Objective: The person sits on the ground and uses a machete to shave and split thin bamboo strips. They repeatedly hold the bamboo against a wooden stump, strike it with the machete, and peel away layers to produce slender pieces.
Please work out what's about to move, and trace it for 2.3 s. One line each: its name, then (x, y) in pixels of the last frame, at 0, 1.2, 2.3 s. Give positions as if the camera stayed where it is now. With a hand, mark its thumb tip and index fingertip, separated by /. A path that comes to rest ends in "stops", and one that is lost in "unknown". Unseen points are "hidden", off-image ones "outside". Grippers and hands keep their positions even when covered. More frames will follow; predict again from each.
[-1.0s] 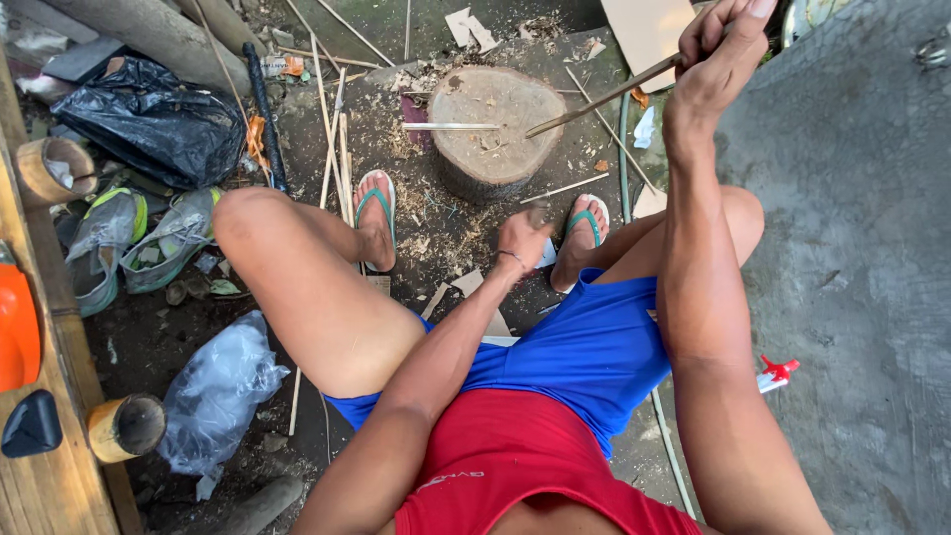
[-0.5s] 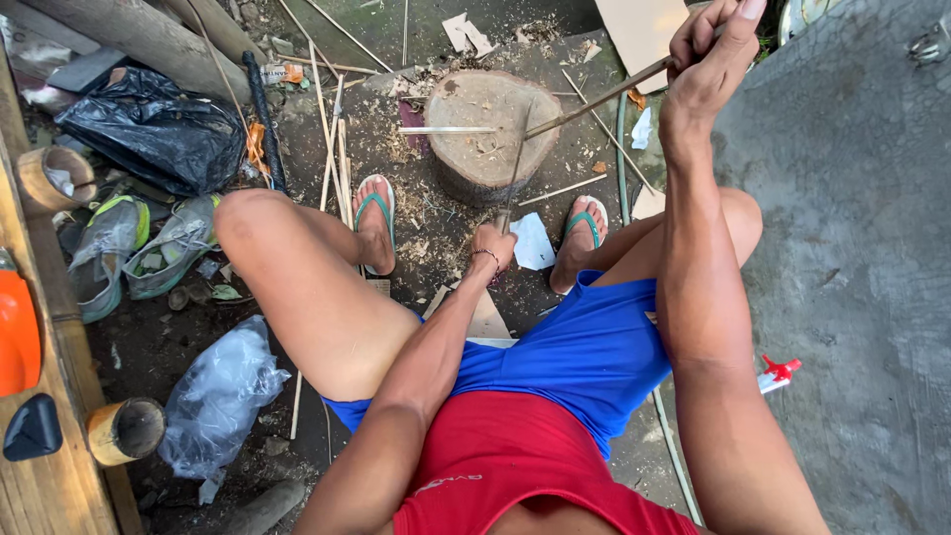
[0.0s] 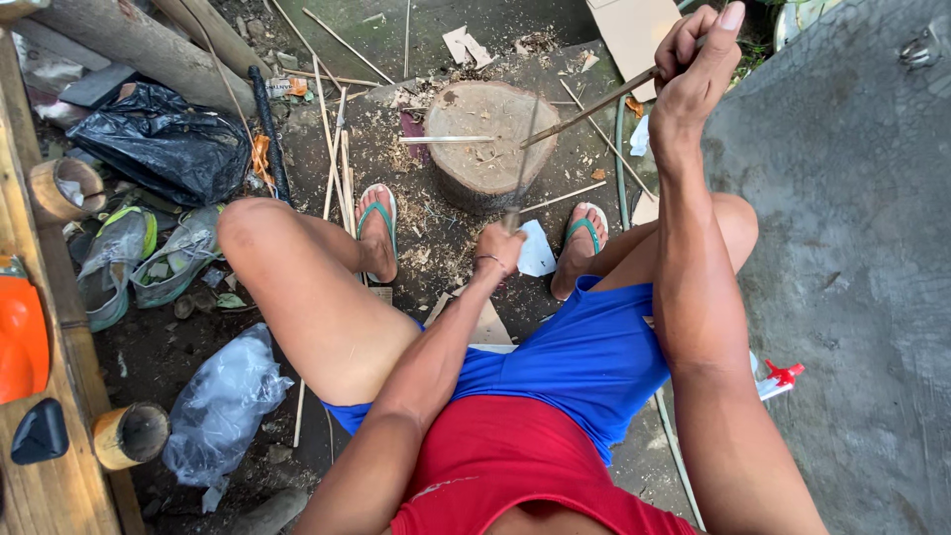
machete: (523, 166) (484, 93) (361, 41)
long thin bamboo strip: (597, 106) (569, 120) hidden
left hand: (529, 231)/(520, 236) (513, 201)/(515, 186) (379, 95)/(361, 105)
right hand: (738, 24)/(689, 62) (678, 26)/(654, 12) (679, 181)/(689, 169)

